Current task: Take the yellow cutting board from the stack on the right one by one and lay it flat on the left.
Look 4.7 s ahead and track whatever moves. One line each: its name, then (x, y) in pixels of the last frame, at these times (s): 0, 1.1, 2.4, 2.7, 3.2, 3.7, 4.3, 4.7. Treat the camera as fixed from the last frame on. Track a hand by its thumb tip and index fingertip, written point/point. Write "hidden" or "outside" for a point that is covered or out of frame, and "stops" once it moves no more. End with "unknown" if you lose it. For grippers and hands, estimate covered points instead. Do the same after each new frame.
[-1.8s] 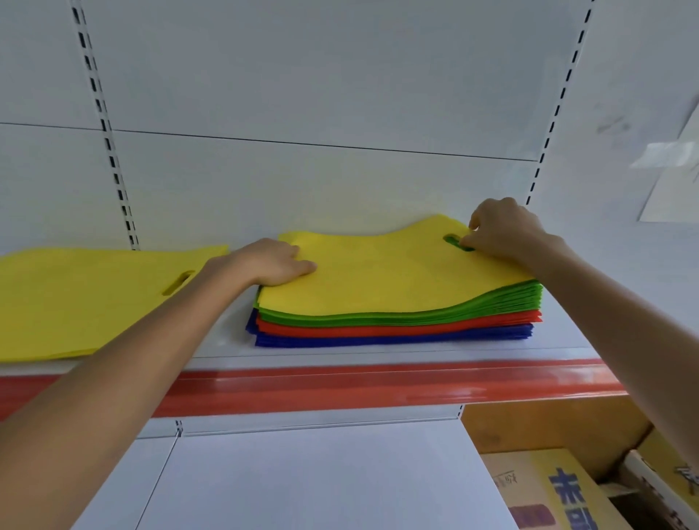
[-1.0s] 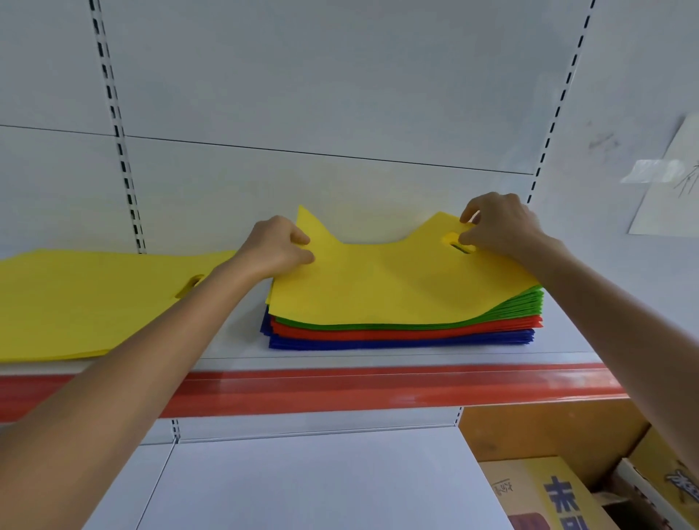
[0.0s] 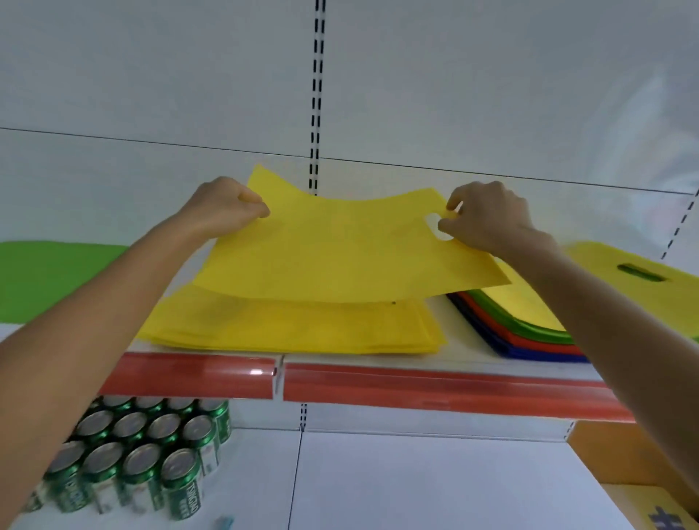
yellow cutting board: (347, 246) (299, 305) (299, 305) (299, 305) (299, 305) (299, 305) (299, 305) hidden
yellow cutting board: (612, 290) (612, 290) (577, 296) (576, 295) (564, 295) (566, 283) (369, 261) (304, 296)
left hand: (269, 203)/(264, 195) (229, 259)/(218, 241) (510, 289)/(467, 286) (516, 287)/(488, 258) (509, 281)/(492, 245) (508, 250)/(495, 231) (299, 238)/(294, 221) (220, 274)/(219, 253)
right hand: (439, 217)/(447, 203) (397, 262)/(407, 265) (638, 270)/(640, 264) (646, 266)/(646, 252) (671, 269)/(663, 252) (668, 250)/(655, 230) (466, 237)/(475, 224) (385, 275)/(397, 261)

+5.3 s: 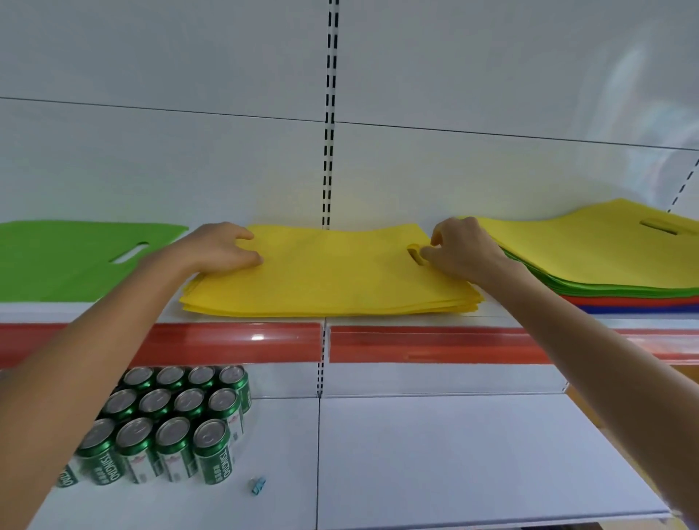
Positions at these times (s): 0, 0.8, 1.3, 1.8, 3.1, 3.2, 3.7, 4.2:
yellow cutting board: (331, 268) (278, 268) (278, 268) (278, 268) hidden hidden hidden hidden
yellow cutting board: (595, 249) (595, 249) (583, 251) (586, 250) (334, 266) (328, 268) (320, 270) (320, 270)
left hand: (264, 255)/(255, 228) (536, 227)/(505, 208) (536, 238)/(496, 237) (524, 237)/(509, 224) (253, 250)/(244, 230) (253, 259)/(242, 235) (298, 216)/(278, 190) (530, 224)/(501, 206)
right hand: (422, 245)/(437, 244) (661, 221)/(659, 208) (678, 221)/(682, 215) (680, 219)/(676, 194) (418, 249)/(426, 240) (416, 252)/(423, 247) (450, 196)/(452, 202) (625, 213)/(623, 204)

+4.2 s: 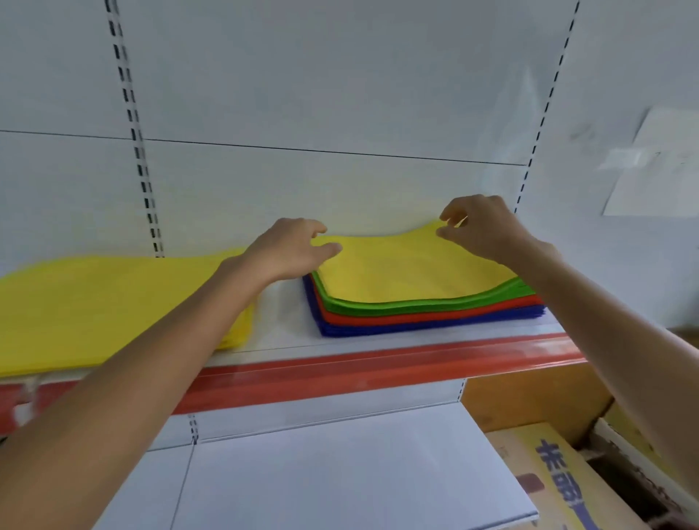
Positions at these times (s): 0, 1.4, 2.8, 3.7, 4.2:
yellow cutting board: (410, 268) (426, 267) (154, 271) (143, 305) (143, 305)
left hand: (341, 242)/(326, 224) (358, 262)/(355, 240) (20, 257)/(24, 226) (157, 220)/(159, 197) (368, 242)/(349, 227)
right hand: (437, 227)/(440, 217) (502, 232)/(487, 213) (249, 241)/(263, 227) (297, 223)/(311, 212) (477, 233)/(483, 221)

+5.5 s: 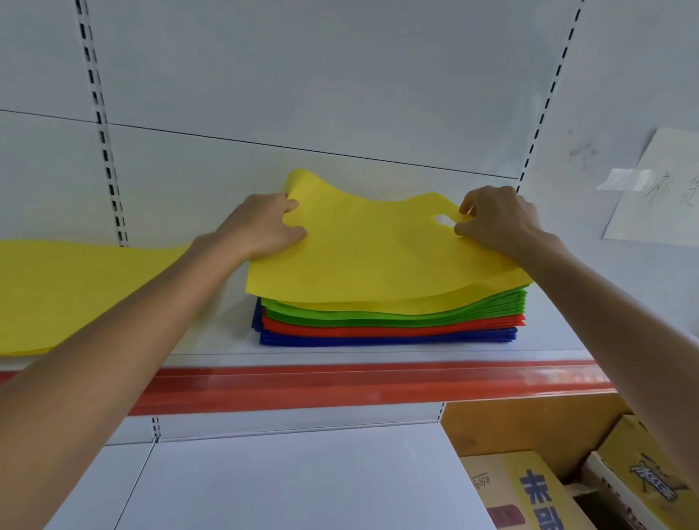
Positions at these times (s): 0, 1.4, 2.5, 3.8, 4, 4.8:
yellow cutting board: (377, 246) (4, 296) (68, 294) stops
yellow cutting board: (415, 305) (415, 305) (415, 305) (377, 266) (378, 259) (292, 233)
left hand: (305, 225)/(295, 190) outside (320, 270)/(288, 260) (301, 249)/(294, 217) (289, 247)/(283, 208) (187, 213)/(184, 183)
right hand: (458, 223)/(460, 207) (153, 269)/(186, 267) (461, 245)/(478, 245) (459, 241)/(451, 220) (462, 239)/(455, 217) (384, 206)/(389, 185)

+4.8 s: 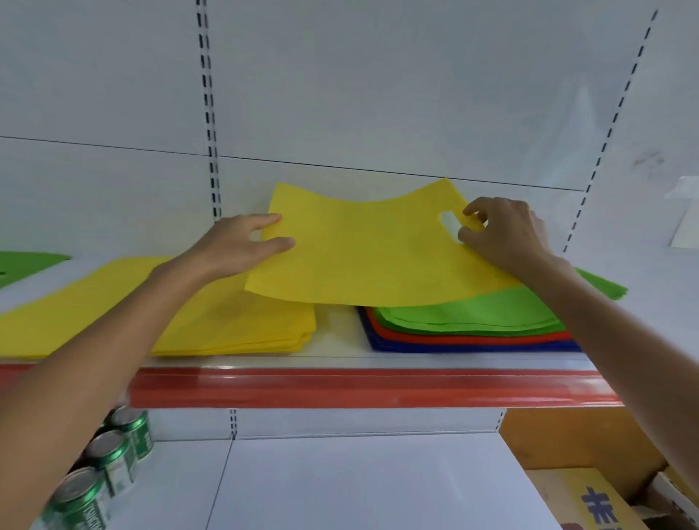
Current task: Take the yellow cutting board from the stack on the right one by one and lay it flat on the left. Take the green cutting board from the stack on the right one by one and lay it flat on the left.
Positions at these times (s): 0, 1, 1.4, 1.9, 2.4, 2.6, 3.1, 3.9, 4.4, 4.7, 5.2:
yellow cutting board: (371, 249) (170, 303) (186, 309) stops
green cutting board: (481, 315) (481, 315) (481, 315) (481, 315) (481, 315) (464, 288) (462, 288) (431, 260) (159, 240) (6, 233) outside
left hand: (294, 235)/(284, 208) (64, 297)/(70, 274) (116, 261)/(110, 237) (375, 263)/(356, 251) (412, 285)/(384, 267) (407, 284)/(380, 268) (391, 283)/(384, 255) (366, 253)/(338, 210) (86, 234)/(83, 190) outside outside
right hand: (460, 224)/(462, 204) (267, 286)/(283, 275) (292, 248)/(297, 251) (508, 252)/(507, 245) (529, 259)/(541, 261) (526, 259)/(534, 255) (534, 262)/(529, 246) (506, 233)/(504, 206) (267, 212)/(280, 185) (137, 211)/(161, 186) (10, 218)/(46, 194)

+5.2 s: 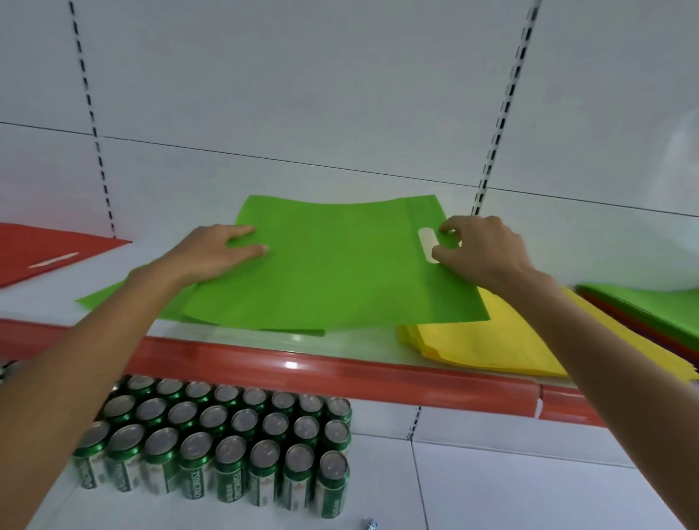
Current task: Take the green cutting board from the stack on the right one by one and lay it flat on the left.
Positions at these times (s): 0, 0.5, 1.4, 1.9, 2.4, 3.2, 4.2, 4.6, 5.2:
green cutting board: (339, 262) (259, 286) (261, 294) (252, 282) stops
green cutting board: (655, 308) (655, 308) (655, 308) (655, 308) (655, 308) (655, 308) outside outside outside
left hand: (268, 244)/(256, 221) (168, 261)/(177, 240) (162, 267)/(174, 256) (233, 229)/(239, 208) (464, 295)/(453, 262) outside/(675, 279) (681, 329)/(624, 302) outside/(672, 292) outside/(621, 236)
right hand: (434, 244)/(439, 223) (319, 272)/(330, 256) (302, 281)/(318, 284) (342, 242)/(353, 230) (594, 306)/(595, 282) outside outside outside outside

